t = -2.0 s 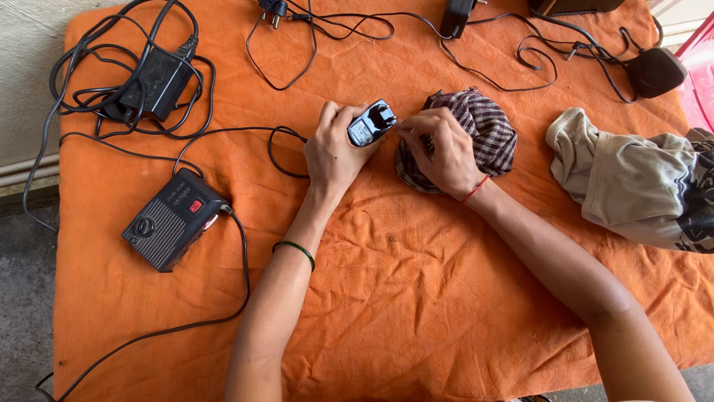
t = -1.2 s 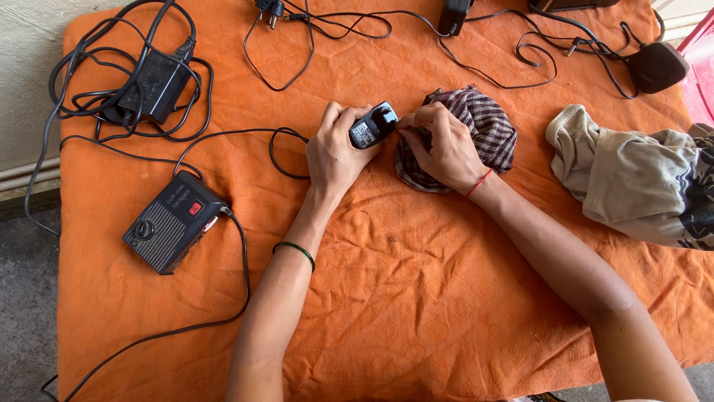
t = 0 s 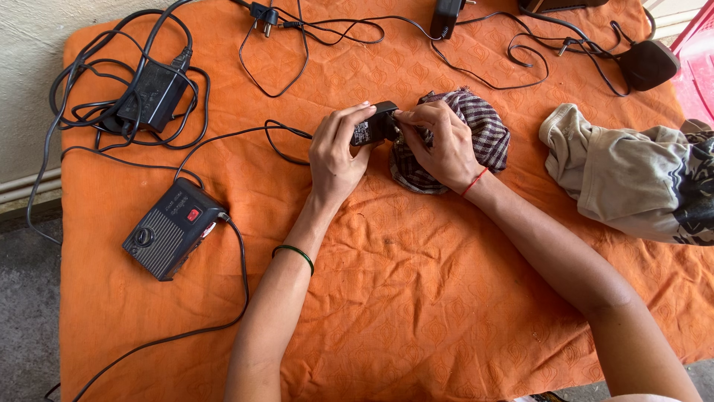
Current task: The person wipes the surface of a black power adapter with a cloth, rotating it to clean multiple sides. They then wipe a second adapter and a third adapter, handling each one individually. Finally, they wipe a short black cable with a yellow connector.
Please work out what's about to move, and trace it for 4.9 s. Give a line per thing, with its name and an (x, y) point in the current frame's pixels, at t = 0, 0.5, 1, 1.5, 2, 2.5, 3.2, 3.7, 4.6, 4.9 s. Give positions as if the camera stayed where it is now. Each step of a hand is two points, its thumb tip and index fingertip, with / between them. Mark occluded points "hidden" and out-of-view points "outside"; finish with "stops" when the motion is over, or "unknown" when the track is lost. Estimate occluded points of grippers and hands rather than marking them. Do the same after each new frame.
black two-pin power adapter: (374, 124) (362, 116) (376, 123) (377, 122) (386, 136) (370, 121) (360, 111) (362, 115) (385, 128) (388, 130)
maroon checkered cloth: (466, 134) (465, 133) (456, 138) (461, 133) (446, 146) (464, 132) (447, 141) (462, 98) (459, 117) (456, 119)
left hand: (370, 135)/(370, 109) (379, 127)/(348, 100) (391, 143)/(369, 106) (385, 142)/(373, 102) (397, 150)/(391, 116) (379, 133)/(368, 99) (380, 123)/(351, 92) (376, 126)/(352, 96) (377, 127)/(375, 120) (376, 134)/(382, 117)
right hand: (403, 126)/(414, 111) (396, 142)/(404, 135) (416, 114)/(442, 98) (404, 134)/(425, 131) (433, 90)/(460, 76) (396, 135)/(401, 123) (472, 91)/(482, 92) (524, 21)/(528, 28) (403, 128)/(408, 116) (405, 147)/(403, 123)

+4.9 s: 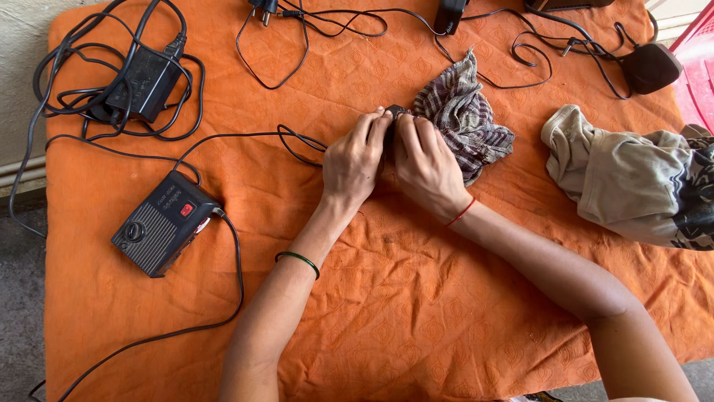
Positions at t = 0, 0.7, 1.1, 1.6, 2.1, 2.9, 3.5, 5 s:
black two-pin power adapter: (389, 127) (381, 125) (378, 124) (377, 127) (374, 129) (376, 133) (390, 126) (386, 134)
left hand: (377, 131)/(384, 113) (363, 132)/(373, 110) (380, 136)/(365, 111) (380, 137)/(368, 118) (381, 146)/(375, 110) (388, 157)/(373, 113) (375, 124)/(374, 140) (367, 121)/(366, 156)
right hand: (407, 145)/(406, 121) (402, 148)/(396, 128) (404, 156)/(397, 137) (394, 163)/(385, 139) (408, 142)/(407, 135) (428, 120)/(428, 113) (412, 122)/(410, 112) (409, 124)/(425, 110)

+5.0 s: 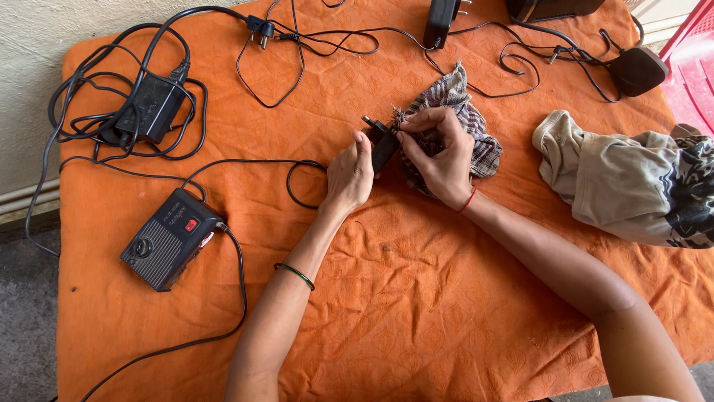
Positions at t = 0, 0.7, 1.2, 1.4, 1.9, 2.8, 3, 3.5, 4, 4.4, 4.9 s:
black two-pin power adapter: (380, 146) (372, 155) (375, 152) (376, 142) (372, 145) (386, 159) (382, 150) (383, 154) (385, 158) (386, 138) (363, 148)
left hand: (361, 135)/(363, 168) (359, 128)/(388, 162) (354, 126)/(381, 162) (349, 120)/(378, 161) (344, 120)/(374, 164) (382, 181)/(375, 167) (391, 172)/(374, 137) (398, 177)/(383, 131) (380, 183)/(370, 139) (382, 146)/(377, 124) (334, 130)/(374, 126)
right hand: (401, 136)/(415, 122) (384, 165)/(391, 160) (387, 156)/(395, 149) (381, 178)/(380, 172) (410, 142)/(414, 139) (405, 140)/(397, 134) (421, 123)/(415, 115) (407, 139)/(403, 132) (407, 141)/(399, 140) (410, 130)/(402, 127) (384, 166)/(388, 156)

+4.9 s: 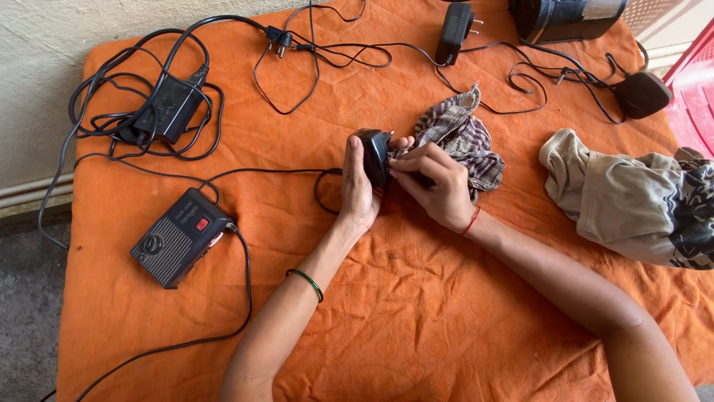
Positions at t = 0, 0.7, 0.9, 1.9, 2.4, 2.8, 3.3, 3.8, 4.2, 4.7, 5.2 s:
black two-pin power adapter: (375, 156) (380, 143) (377, 141) (382, 143) (368, 138) (391, 141) (384, 154) (381, 158) (385, 156) (384, 155) (380, 143)
left hand: (348, 138)/(386, 136) (353, 138)/(376, 116) (347, 138)/(369, 115) (350, 134)/(372, 107) (336, 132)/(361, 107) (403, 163)/(358, 102) (389, 178)/(377, 124) (389, 174)/(379, 140) (388, 174)/(378, 143) (383, 172)/(374, 146) (368, 145)/(379, 136)
right hand: (395, 175)/(399, 166) (395, 183)/(383, 171) (399, 187)/(383, 173) (398, 200)/(377, 182) (407, 169)/(395, 161) (430, 143)/(431, 139) (436, 131)/(440, 125) (400, 159)/(396, 145) (414, 142)/(418, 130) (410, 162)/(415, 154) (403, 168)/(399, 156)

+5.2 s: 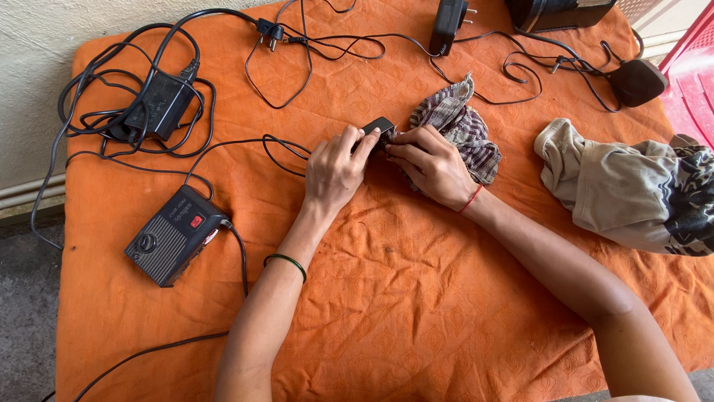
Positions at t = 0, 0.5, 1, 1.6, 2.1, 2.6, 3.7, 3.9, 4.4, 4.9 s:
black two-pin power adapter: (375, 136) (381, 136) (381, 138) (382, 135) (381, 137) (383, 146) (376, 138) (385, 150) (376, 142) (377, 142)
left hand: (362, 139)/(374, 130) (367, 143)/(378, 133) (376, 146)/(377, 139) (376, 148)/(382, 138) (376, 151)/(381, 145) (380, 159)/(386, 156) (372, 152)/(367, 125) (378, 162)/(380, 136) (377, 155)/(366, 127) (375, 155)/(365, 124)
right hand: (398, 161)/(394, 149) (400, 150)/(400, 139) (396, 155)/(396, 146) (399, 149)/(402, 140) (405, 145)/(408, 137) (408, 139)/(415, 129) (413, 142)/(421, 130) (412, 142)/(420, 125) (406, 150)/(417, 138) (392, 170)/(395, 157)

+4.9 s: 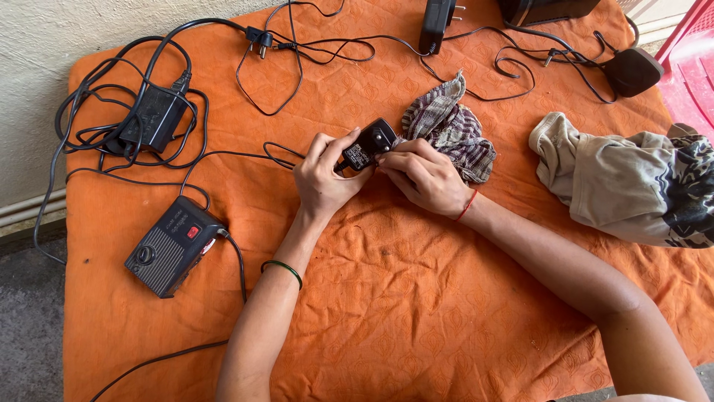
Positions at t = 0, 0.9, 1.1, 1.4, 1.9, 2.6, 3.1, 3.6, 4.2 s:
black two-pin power adapter: (368, 145) (359, 137) (364, 140) (372, 146) (357, 133) (345, 123) (355, 137) (354, 151) (356, 153)
maroon checkered cloth: (448, 128) (447, 129) (448, 132) (444, 135) (422, 145) (402, 95) (402, 89) (403, 107) (405, 113)
left hand: (367, 158)/(355, 128) (365, 149)/(344, 125) (365, 151)/(351, 125) (369, 159)/(364, 132) (364, 145)/(341, 117) (357, 138)/(322, 109) (367, 157)/(340, 131) (364, 158)/(345, 150) (362, 157)/(345, 156)
right hand: (384, 172)/(386, 160) (384, 168)/(384, 150) (414, 145)/(415, 141) (407, 136)/(416, 115) (419, 185)/(415, 121) (409, 81)/(411, 70) (426, 115)/(435, 103) (371, 144)/(358, 130) (365, 159)/(358, 153)

